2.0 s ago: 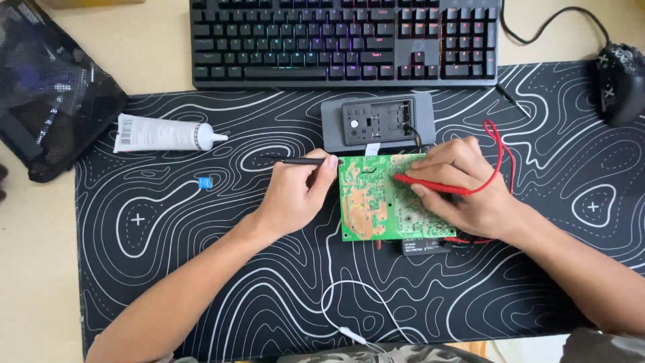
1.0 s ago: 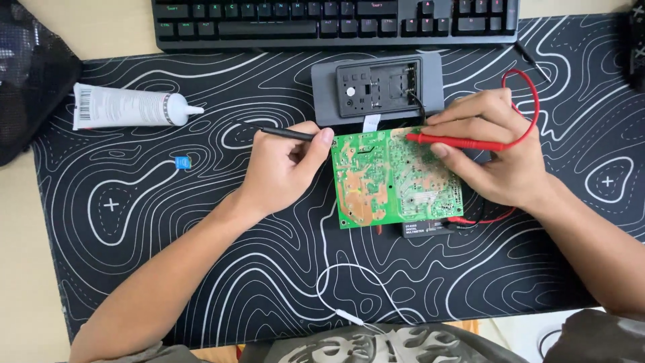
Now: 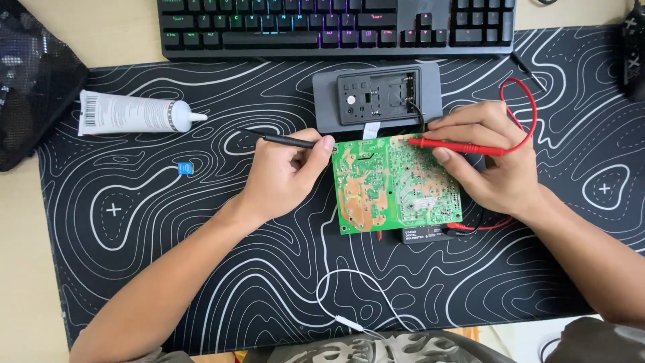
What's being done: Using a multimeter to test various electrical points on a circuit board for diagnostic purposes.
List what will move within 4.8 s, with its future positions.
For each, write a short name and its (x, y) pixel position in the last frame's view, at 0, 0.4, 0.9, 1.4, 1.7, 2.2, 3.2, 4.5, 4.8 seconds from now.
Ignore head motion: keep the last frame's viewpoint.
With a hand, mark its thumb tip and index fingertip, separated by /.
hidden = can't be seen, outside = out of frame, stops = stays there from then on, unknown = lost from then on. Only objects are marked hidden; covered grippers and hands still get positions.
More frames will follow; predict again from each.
red multimeter probe: (456, 147) (457, 148) (457, 148) (457, 149) (459, 147) (456, 154) (493, 132) (502, 113) (494, 119)
right hand: (437, 146)/(431, 136) (437, 148)/(431, 139) (436, 147)/(432, 138) (437, 149)/(429, 140) (439, 147)/(433, 138) (434, 156)/(427, 145) (471, 135)/(458, 137) (476, 116)/(474, 123) (468, 126)/(465, 125)

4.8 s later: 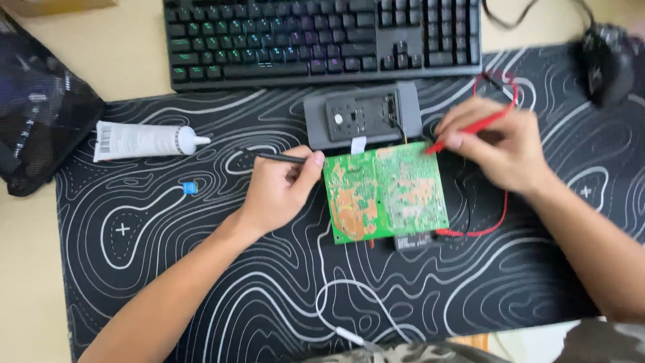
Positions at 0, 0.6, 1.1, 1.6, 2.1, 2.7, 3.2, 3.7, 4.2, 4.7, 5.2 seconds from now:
red multimeter probe: (468, 131) (452, 150) (450, 151) (446, 155) (449, 155) (446, 154) (445, 152) (446, 155) (446, 151) stops
white earphone cable with inline remote: (349, 336) (349, 336) (349, 336) (349, 336) (349, 336) (349, 336) (349, 336) (349, 336) (362, 304) (365, 318) (352, 310)
left hand: (319, 157)/(311, 186) (319, 159)/(305, 189) (319, 157)/(302, 188) (319, 158)/(301, 188) (318, 156)/(307, 188) (319, 157)/(306, 190) (321, 164)/(319, 189) (305, 345)/(312, 339) (340, 349)/(339, 351) (350, 323)/(347, 323) (319, 164)/(325, 190)
right hand: (446, 138)/(443, 138) (434, 162)/(425, 149) (432, 161)/(425, 147) (426, 164)/(422, 151) (429, 163)/(424, 152) (427, 162)/(420, 153) (424, 162)/(417, 155) (428, 164)/(418, 156) (428, 162)/(420, 154) (428, 159)/(418, 152) (434, 159)/(426, 152)

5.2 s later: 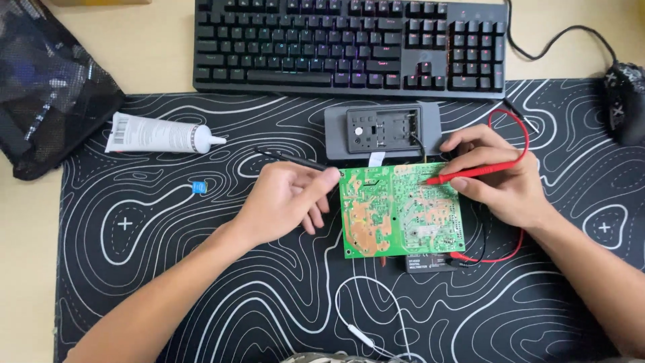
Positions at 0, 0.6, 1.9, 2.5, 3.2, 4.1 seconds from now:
red multimeter probe: (469, 172) (477, 167) (474, 170) (483, 170) (489, 173) (489, 168)
right hand: (452, 180)/(444, 173) (455, 172)/(450, 164) (455, 175)/(445, 169) (461, 172)/(451, 169) (469, 176)/(456, 174) (466, 172)/(463, 167)

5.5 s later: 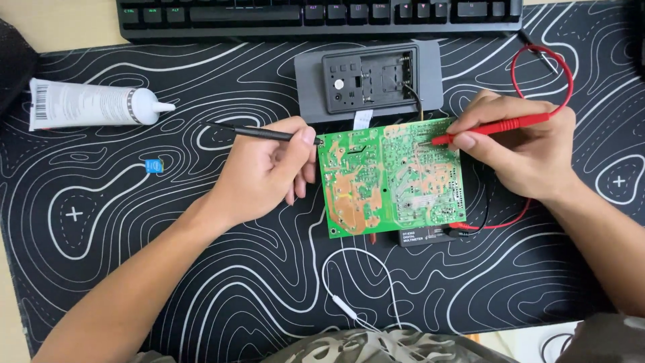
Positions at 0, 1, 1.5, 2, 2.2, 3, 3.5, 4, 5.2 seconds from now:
red multimeter probe: (491, 128) (489, 116) (489, 120) (488, 120) (491, 120) (505, 114) (509, 114) (518, 110) (494, 115)
right hand: (457, 136)/(456, 126) (457, 121)/(452, 119) (458, 128)/(456, 122) (453, 124)/(453, 124) (457, 124)/(455, 125) (469, 122)/(468, 120) (471, 124)/(469, 122) (478, 120)/(476, 117) (459, 126)/(457, 122)

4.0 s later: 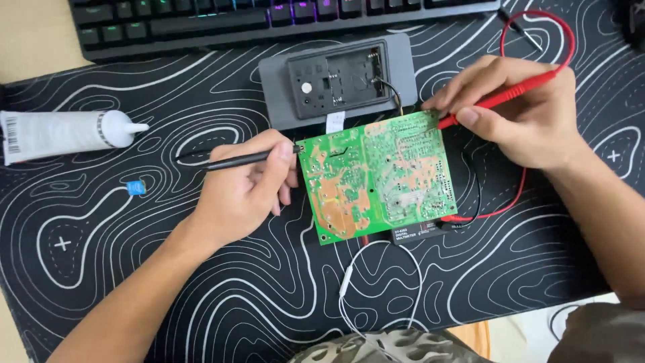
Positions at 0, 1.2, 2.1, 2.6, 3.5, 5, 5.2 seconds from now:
red multimeter probe: (498, 98) (474, 104) (486, 99) (496, 93) (473, 134) (491, 130) (493, 127)
right hand: (458, 111)/(456, 108) (440, 118)/(438, 114) (452, 114)/(451, 113) (457, 109)/(458, 107) (433, 145)/(430, 133) (450, 132)/(458, 136) (452, 129)/(460, 132)

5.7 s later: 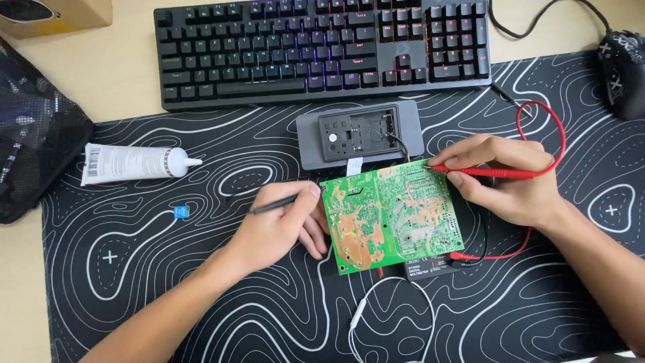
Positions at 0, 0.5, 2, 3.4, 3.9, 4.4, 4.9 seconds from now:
red multimeter probe: (484, 172) (480, 177) (477, 186) (477, 183) (468, 183) (469, 183) (476, 179)
right hand: (452, 176)/(452, 170) (447, 183)/(444, 172) (446, 194)/(439, 188) (443, 195)/(439, 183) (442, 191)/(433, 181) (437, 199)/(436, 184) (442, 192)/(444, 185)

